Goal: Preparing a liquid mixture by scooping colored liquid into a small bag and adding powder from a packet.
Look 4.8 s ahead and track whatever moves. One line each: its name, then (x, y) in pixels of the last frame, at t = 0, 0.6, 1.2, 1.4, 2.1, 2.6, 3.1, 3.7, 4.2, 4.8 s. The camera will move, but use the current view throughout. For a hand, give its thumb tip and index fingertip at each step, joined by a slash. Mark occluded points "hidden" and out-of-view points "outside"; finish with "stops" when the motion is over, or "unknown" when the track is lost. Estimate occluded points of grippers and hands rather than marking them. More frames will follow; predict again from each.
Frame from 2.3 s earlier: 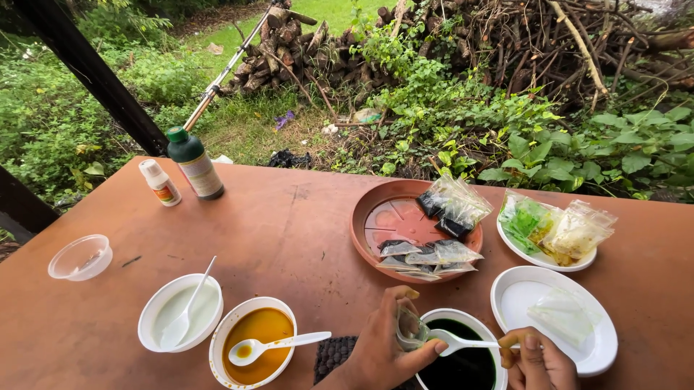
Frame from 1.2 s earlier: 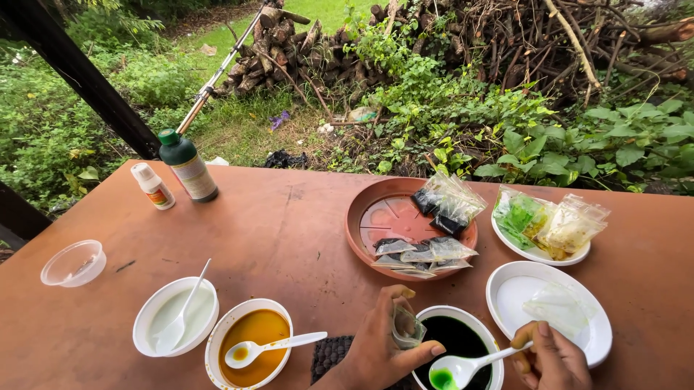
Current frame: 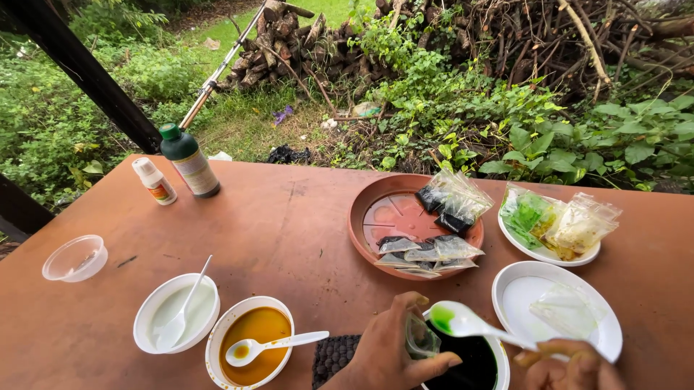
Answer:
white plastic spoon with green stain: hidden (467, 345) (468, 369) (470, 367) (485, 330) (467, 344) (454, 348) (485, 342) (488, 344) (466, 372)
small clear zip bag with green liquid: (421, 336) (416, 334) (414, 339) (414, 340) (416, 346) (414, 343) (416, 341) (385, 313) (393, 326) (393, 352)
left hand: (455, 360)/(423, 302) (448, 348)/(419, 289) (449, 347)/(411, 268) (450, 349)/(412, 268) (458, 375)/(418, 272) (459, 371)/(420, 273) (459, 369)/(421, 274) (409, 307)/(385, 258) (419, 320)/(394, 263) (421, 321)/(399, 266)

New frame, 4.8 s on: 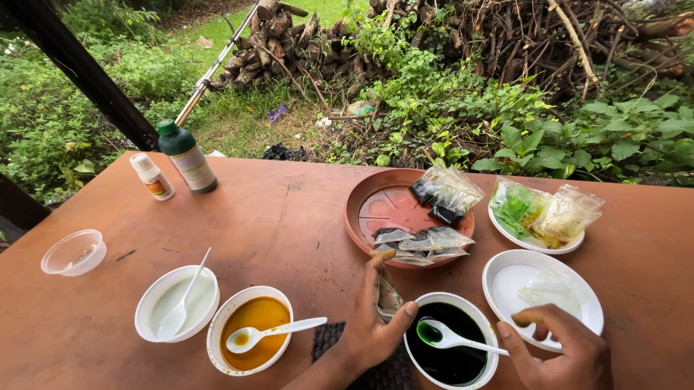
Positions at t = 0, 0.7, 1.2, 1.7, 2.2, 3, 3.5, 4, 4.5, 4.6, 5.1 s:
small clear zip bag with green liquid: (388, 299) (478, 234) (493, 240) (502, 247) (460, 231) (451, 207) stops
small clear zip bag: (551, 291) (551, 291) (551, 291) (551, 291) (551, 291) (551, 291) (551, 291) (551, 291) (556, 302) (563, 301) (534, 310)
left hand: (414, 302)/(393, 253) (459, 191)/(461, 161) (462, 198)/(457, 134) (475, 204)/(457, 130) (448, 201)/(421, 128) (417, 191)/(405, 135) (424, 194)/(414, 140) (439, 208)/(429, 150) (459, 219)/(451, 157) (470, 227)/(459, 164) (480, 313)/(474, 300)
right hand: (501, 324)/(515, 329) (480, 219)/(474, 217) (507, 205)/(490, 212) (504, 207)/(489, 215) (466, 200)/(459, 196) (466, 209)/(464, 211) (488, 202)/(501, 192) (559, 292)/(569, 281) (548, 295)/(574, 299) (548, 295)/(559, 297) (520, 286)/(514, 280)

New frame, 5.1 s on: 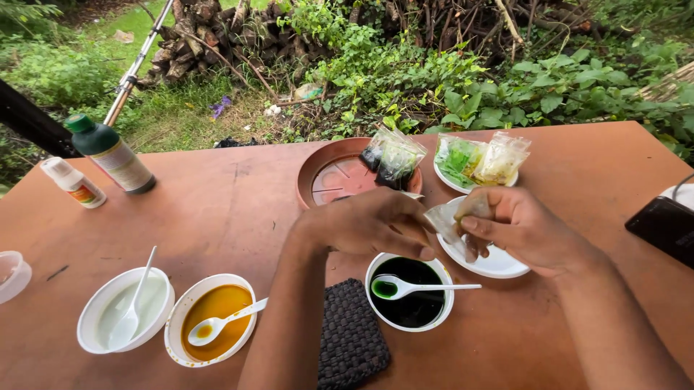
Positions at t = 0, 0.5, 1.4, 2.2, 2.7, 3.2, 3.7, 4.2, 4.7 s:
white plastic spoon with green stain: (418, 287) (418, 287) (418, 287) (418, 287) (414, 286) (411, 285) (408, 284) (403, 268) (421, 266)
small clear zip bag: (455, 222) (439, 248) (419, 249) (439, 240) (431, 275) (426, 286) (365, 258) (347, 255) (348, 251)
left hand: (429, 256)/(423, 246) (432, 245)/(415, 251) (440, 251)/(412, 262) (459, 293)/(435, 185) (452, 299)/(425, 257) (450, 313)/(429, 273) (399, 289)/(373, 264) (391, 282)/(365, 257) (393, 291)/(381, 263)
right hand: (465, 226)/(460, 223) (466, 237)/(464, 240) (435, 268)/(427, 253) (443, 241)/(449, 249) (426, 271)/(443, 267) (424, 288)/(431, 268) (452, 290)/(464, 277) (441, 263)/(440, 267) (478, 264)/(461, 263)

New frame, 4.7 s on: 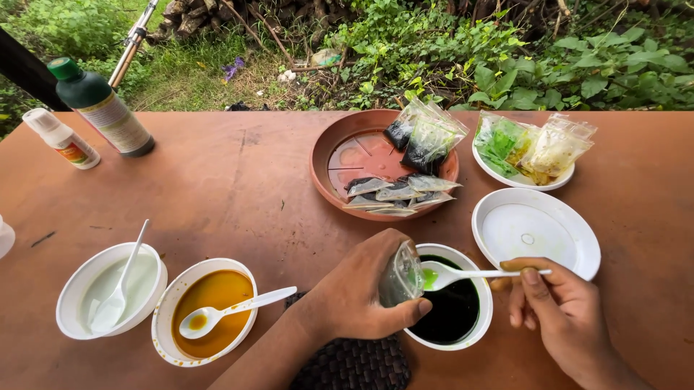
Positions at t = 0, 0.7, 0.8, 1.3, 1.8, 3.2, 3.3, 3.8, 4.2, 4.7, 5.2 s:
white plastic spoon with green stain: (466, 274) (478, 279) (478, 278) (474, 283) (480, 294) (486, 287) (484, 286) (468, 303) (438, 334) (488, 269) (466, 283)
small clear zip bag: (401, 275) (400, 287) (400, 288) (402, 292) (404, 298) (408, 300) (409, 301) (418, 309) (429, 314) (401, 287) (401, 292)
left hand: (429, 303)/(412, 263) (426, 372)/(404, 251) (425, 373)/(404, 253) (424, 356)/(405, 258) (421, 354)/(406, 260) (437, 335)/(413, 280) (439, 336)/(415, 280) (447, 341)/(421, 282) (451, 342)/(435, 293) (438, 327)/(395, 269) (421, 361)/(402, 258)
right hand: (527, 271)/(504, 266) (539, 274)/(515, 276) (539, 273)/(517, 276) (540, 273)/(514, 280) (543, 272)/(518, 285) (571, 268)/(543, 276) (570, 269)/(543, 277) (544, 315)/(519, 310) (494, 364)/(484, 378) (584, 273)/(555, 272) (547, 269)/(514, 283)

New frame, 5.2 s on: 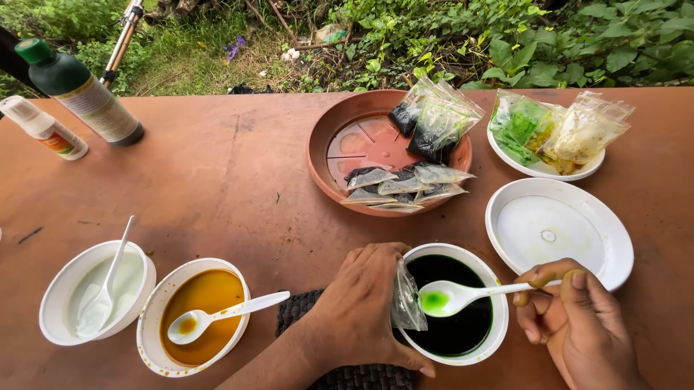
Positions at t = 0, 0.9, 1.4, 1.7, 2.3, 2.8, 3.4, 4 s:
white plastic spoon with green stain: (481, 292) (490, 316) (490, 315) (492, 296) (502, 288) (459, 321) (489, 297) (490, 298)
small clear zip bag: (407, 298) (407, 305) (406, 300) (403, 299) (408, 302) (417, 310) (402, 295) (411, 301)
left hand: (428, 377)/(408, 259) (420, 365)/(407, 267) (433, 380)/(405, 258) (438, 338)/(403, 278) (440, 336)/(417, 273) (448, 345)/(424, 284) (438, 380)/(403, 255) (436, 377)/(414, 267)
right hand: (575, 273)/(535, 286) (571, 276)/(543, 299) (570, 270)/(548, 293) (585, 265)/(550, 281) (620, 276)/(579, 280) (529, 371)/(522, 346) (562, 279)/(537, 282) (558, 271)/(534, 285)

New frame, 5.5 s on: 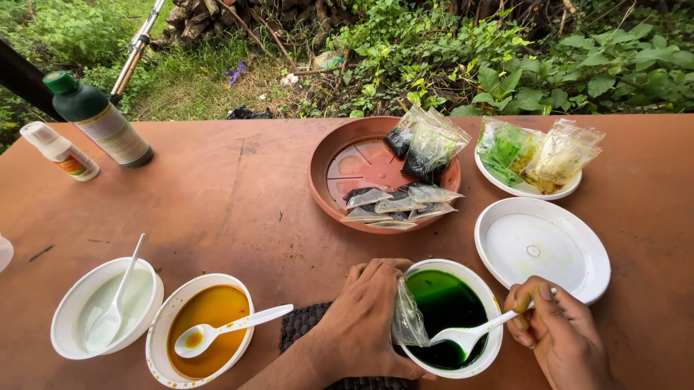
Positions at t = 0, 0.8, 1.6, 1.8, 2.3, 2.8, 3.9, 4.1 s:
white plastic spoon with green stain: (486, 327) (488, 314) (499, 309) (489, 315) (449, 340) (481, 314) (502, 319) (506, 321)
small clear zip bag: (408, 315) (400, 312) (406, 317) (409, 322) (420, 329) (407, 325) (410, 314) (410, 318)
left hand: (425, 378)/(406, 285) (436, 344)/(404, 293) (435, 347)/(414, 295) (439, 355)/(421, 293) (447, 358)/(427, 302) (440, 348)/(407, 305) (426, 383)/(408, 280) (427, 384)/(413, 273)
right hand: (541, 287)/(520, 314) (558, 278)/(529, 298) (588, 288)/(554, 297) (572, 306)/(539, 309) (491, 386)/(485, 373) (574, 317)/(537, 315) (578, 289)/(548, 307) (588, 291)/(553, 309)

